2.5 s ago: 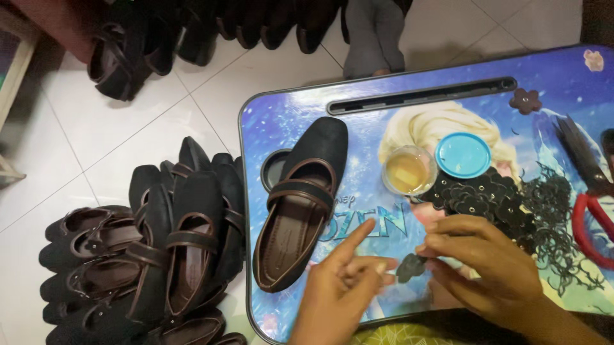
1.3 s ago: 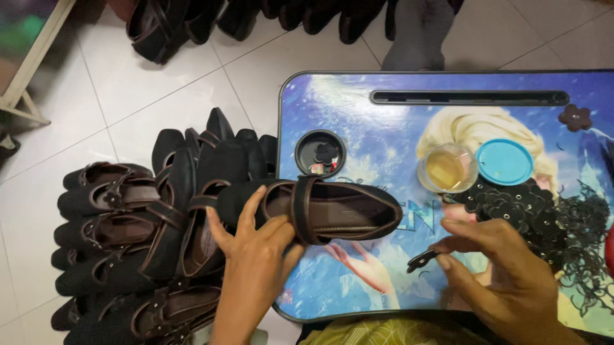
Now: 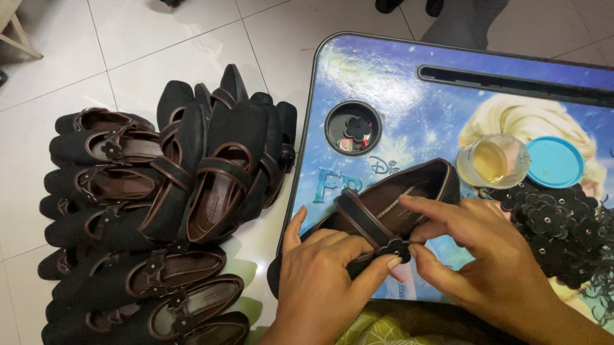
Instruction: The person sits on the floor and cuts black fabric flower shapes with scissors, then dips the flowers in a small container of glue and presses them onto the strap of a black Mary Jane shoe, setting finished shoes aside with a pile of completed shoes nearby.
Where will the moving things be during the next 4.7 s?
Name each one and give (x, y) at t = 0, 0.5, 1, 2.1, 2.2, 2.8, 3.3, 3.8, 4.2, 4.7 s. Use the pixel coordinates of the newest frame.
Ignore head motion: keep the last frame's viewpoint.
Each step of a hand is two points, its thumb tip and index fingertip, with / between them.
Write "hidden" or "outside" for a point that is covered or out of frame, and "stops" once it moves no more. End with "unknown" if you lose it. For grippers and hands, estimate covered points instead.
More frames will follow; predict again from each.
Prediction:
black Mary Jane shoe: (365, 225) (368, 223) (356, 213) stops
black fabric flower: (394, 250) (397, 254) (372, 235) hidden hidden hidden hidden hidden hidden hidden
black fabric flower: hidden hidden hidden (510, 237) (501, 239) (458, 236) (434, 256) stops
left hand: (393, 263)/(377, 259) (389, 262)/(375, 259) (381, 247)/(365, 236) (358, 268)/(345, 243) (396, 280)/(384, 267) (432, 249)/(435, 243) (423, 263)/(430, 242) (419, 262)/(423, 240) (419, 260)/(415, 224) (417, 265)/(408, 220)
right hand: (418, 258)/(409, 199) (438, 263)/(437, 198) (553, 248)/(585, 200) (523, 244)/(576, 201) (515, 248)/(565, 201) (470, 254)/(490, 203) (437, 213)/(462, 180) (446, 224)/(479, 207) (496, 286)/(501, 257) (462, 291)/(463, 262)

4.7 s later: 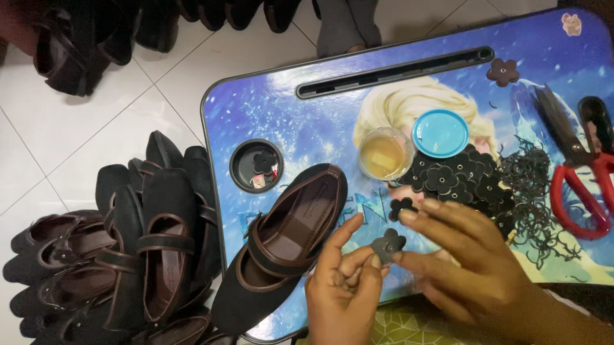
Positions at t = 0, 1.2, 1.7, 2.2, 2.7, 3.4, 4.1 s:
black Mary Jane shoe: (280, 249) (280, 249) (280, 249) (284, 240) (274, 236) (282, 237) (292, 231)
black fabric flower: (389, 246) (386, 256) (388, 287) (319, 247) (300, 236) (303, 241) (317, 241)
left hand: (375, 261)/(356, 219) (371, 266)/(350, 219) (367, 293)/(358, 240) (299, 255)/(267, 220) (296, 231)/(244, 187) (307, 237)/(249, 188) (323, 244)/(268, 198)
right hand: (417, 274)/(403, 249) (417, 279)/(403, 257) (407, 275)/(396, 248) (351, 235)/(316, 191) (322, 223)/(274, 182) (318, 230)/(267, 184) (417, 217)/(383, 152)

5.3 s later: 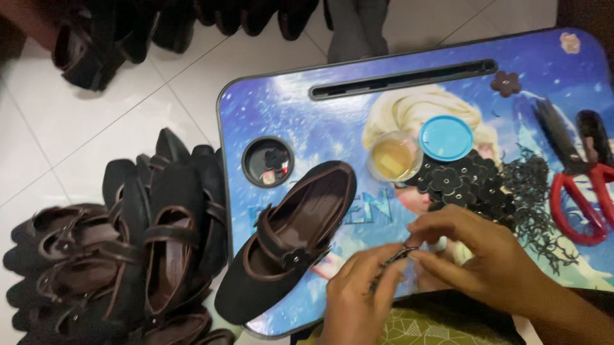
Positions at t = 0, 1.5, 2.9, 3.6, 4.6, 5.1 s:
black Mary Jane shoe: (286, 241) (286, 241) (286, 241) (286, 241) (294, 228) (320, 242)
black fabric flower: (401, 254) (387, 250) (388, 254) (393, 270) (331, 224) (363, 258)
left hand: (400, 268)/(393, 246) (370, 260)/(352, 221) (368, 257)/(341, 215) (372, 268)/(350, 224) (291, 221)/(254, 192) (333, 264)/(301, 225)
right hand: (421, 261)/(415, 230) (428, 270)/(413, 246) (419, 288)/(399, 267) (431, 277)/(423, 255) (359, 214)/(342, 167) (388, 249)/(369, 203)

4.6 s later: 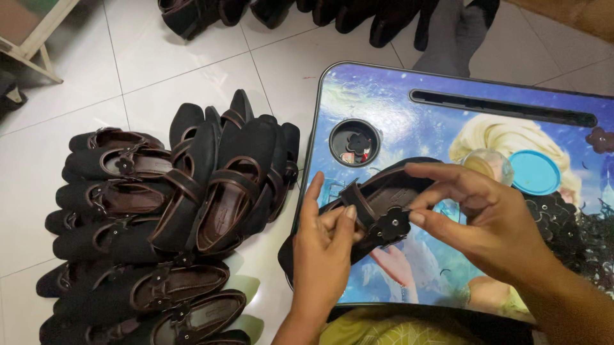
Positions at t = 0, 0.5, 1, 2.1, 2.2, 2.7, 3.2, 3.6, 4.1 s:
black Mary Jane shoe: (360, 216) (383, 236) (384, 239) (384, 244) (384, 245) (384, 245) (379, 221) stops
black fabric flower: (394, 223) (413, 265) (411, 267) (401, 270) (402, 273) (401, 273) (376, 197) stops
left hand: (352, 210)/(319, 173) (382, 261)/(355, 218) (410, 280)/(355, 222) (398, 272)/(363, 221) (399, 275)/(365, 226) (400, 269)/(372, 226) (379, 201)/(367, 176) (377, 199)/(364, 174) (373, 201)/(363, 175)
right hand: (420, 222)/(415, 175) (436, 265)/(427, 217) (435, 271)/(431, 225) (428, 287)/(428, 223) (430, 281)/(430, 216) (423, 281)/(422, 223) (380, 249)/(384, 175) (382, 263)/(392, 163) (386, 273)/(393, 171)

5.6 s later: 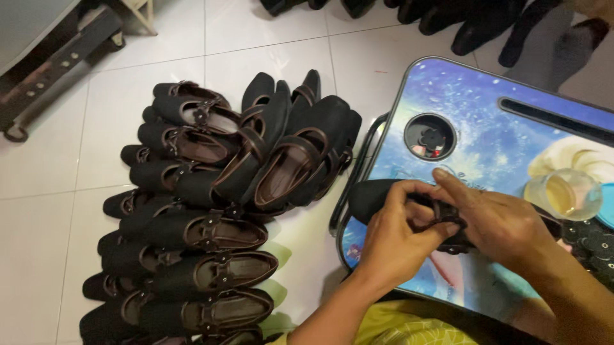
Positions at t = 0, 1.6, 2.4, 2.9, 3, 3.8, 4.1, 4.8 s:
black Mary Jane shoe: (300, 155) (300, 155) (262, 157) (385, 195) (433, 194) stops
black fabric flower: hidden hidden (547, 273) (512, 273) (494, 283) (453, 273) (446, 270) (443, 261)
left hand: (454, 229)/(425, 194) (228, 263)/(207, 256) (268, 189)/(249, 164) (349, 230)/(341, 207) (410, 267)/(403, 237) (446, 278)/(451, 262) (443, 275)/(444, 250) (436, 266)/(434, 238)
right hand: (467, 210)/(447, 173) (532, 265)/(558, 232) (551, 266)/(586, 237) (532, 287)/(557, 242) (515, 292)/(533, 245) (497, 238)/(527, 212) (503, 248)/(538, 218) (503, 263)/(539, 240)

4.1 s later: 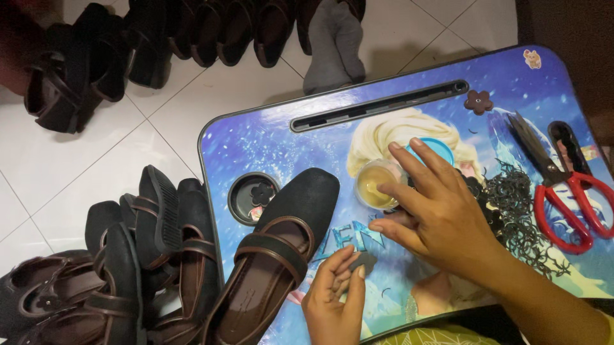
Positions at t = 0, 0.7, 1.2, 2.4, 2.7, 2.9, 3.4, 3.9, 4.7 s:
black fabric flower: (362, 265) (355, 259) (370, 261) (371, 264) (369, 264) (373, 274) (367, 274) (323, 290) (310, 279)
left hand: (362, 270)/(351, 247) (351, 269)/(337, 243) (359, 272)/(340, 235) (357, 272)/(335, 236) (354, 273)/(335, 236) (356, 278)/(337, 240) (322, 283)/(289, 261) (309, 290)/(293, 284) (317, 293)/(294, 278)
right hand: (375, 232)/(383, 188) (381, 246)/(393, 208) (400, 281)/(382, 260) (403, 297)/(380, 274) (405, 299)/(382, 273) (410, 290)/(401, 270) (393, 278)/(385, 235) (347, 284)/(316, 216) (334, 281)/(309, 216)

